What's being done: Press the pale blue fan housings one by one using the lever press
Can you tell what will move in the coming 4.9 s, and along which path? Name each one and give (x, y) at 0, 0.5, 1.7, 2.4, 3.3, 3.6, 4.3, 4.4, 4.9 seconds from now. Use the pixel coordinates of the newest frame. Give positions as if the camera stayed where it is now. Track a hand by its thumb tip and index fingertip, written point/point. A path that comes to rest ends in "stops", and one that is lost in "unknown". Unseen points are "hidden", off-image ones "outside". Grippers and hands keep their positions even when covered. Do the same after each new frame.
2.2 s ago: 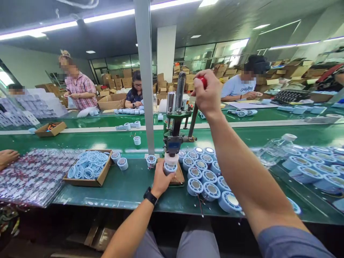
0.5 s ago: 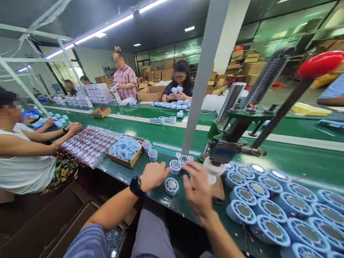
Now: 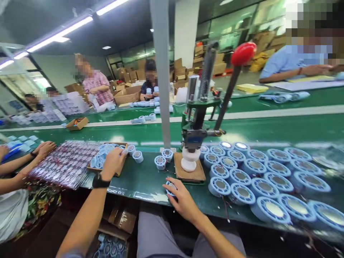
pale blue fan housing: (171, 189) (180, 189) (176, 189) (191, 157) (188, 167) (146, 165) (163, 164) stops
pale blue fan housing: (138, 156) (138, 156) (138, 156) (138, 156) (138, 156) (138, 156) (139, 158) (144, 170) (182, 189)
pale blue grille ring: (124, 151) (154, 186) (176, 187) hidden hidden hidden hidden hidden hidden
pale blue grille ring: hidden hidden hidden hidden hidden hidden hidden (110, 151) (153, 187)
left hand: (128, 157)/(130, 157) (156, 189)/(153, 177) (178, 193)/(170, 174) (195, 164)/(191, 153) (191, 176)/(181, 158) (152, 170)/(146, 161) (114, 150)/(113, 153) (117, 152)/(118, 154) (153, 185)/(153, 176)
right hand: (169, 193)/(162, 187) (178, 195)/(176, 181) (177, 192)/(177, 178) (233, 39)/(215, 57) (234, 51)/(223, 51) (191, 137)/(186, 123) (140, 163)/(135, 156) (148, 176)/(140, 169) (178, 197)/(181, 195)

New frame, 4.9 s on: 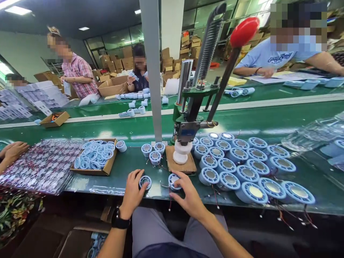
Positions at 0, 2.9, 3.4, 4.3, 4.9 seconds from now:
pale blue fan housing: (175, 182) (140, 171) (144, 161) stops
pale blue fan housing: (121, 146) (121, 146) (120, 149) (176, 194) (177, 183)
left hand: (146, 181)/(145, 171) (143, 175)/(138, 164) (123, 165)/(124, 154) (129, 178)/(133, 174) (138, 186)/(136, 177)
right hand: (172, 190)/(174, 188) (217, 73)/(220, 45) (123, 147)/(118, 141) (178, 200)/(166, 196) (174, 190)/(171, 182)

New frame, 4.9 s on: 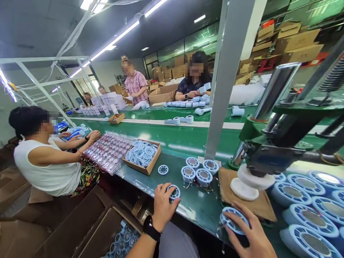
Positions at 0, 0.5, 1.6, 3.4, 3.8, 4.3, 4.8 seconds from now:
pale blue fan housing: (235, 221) (214, 215) (239, 191) (234, 220) (179, 178) (179, 165) (179, 165)
pale blue grille ring: (173, 192) (213, 210) hidden hidden hidden hidden hidden
pale blue grille ring: (163, 170) (163, 170) (163, 170) (163, 170) (163, 170) (165, 174) (162, 178)
left hand: (177, 198)/(177, 188) (211, 219)/(212, 197) (252, 206)/(240, 182) (242, 232)/(232, 201) (180, 182)/(175, 168) (166, 178)/(167, 172) (155, 170)/(158, 170)
right hand: (230, 227)/(226, 215) (212, 222)/(214, 200) unknown

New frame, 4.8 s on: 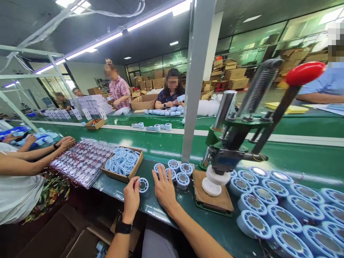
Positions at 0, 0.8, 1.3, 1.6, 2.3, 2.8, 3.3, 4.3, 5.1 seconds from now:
pale blue handheld fan body: hidden hidden hidden hidden (138, 126) (138, 126) (138, 126) (154, 121) (161, 122)
pale blue handheld fan body: (153, 128) (153, 128) (153, 128) (153, 128) (153, 128) (153, 128) (153, 128) (154, 127) (164, 134)
left hand: (135, 177)/(138, 176) (146, 177)/(147, 174) outside unknown
right hand: (156, 180)/(152, 170) (165, 193)/(165, 183) unknown

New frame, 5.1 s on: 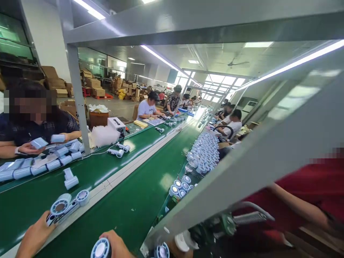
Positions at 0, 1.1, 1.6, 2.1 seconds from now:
pale blue handheld fan body: (58, 209) hidden hidden (321, 196)
pale blue handheld fan body: (75, 204) hidden hidden (326, 217)
pale blue handheld fan body: (101, 250) outside outside outside
right hand: outside/(100, 240) outside outside/(322, 255) outside

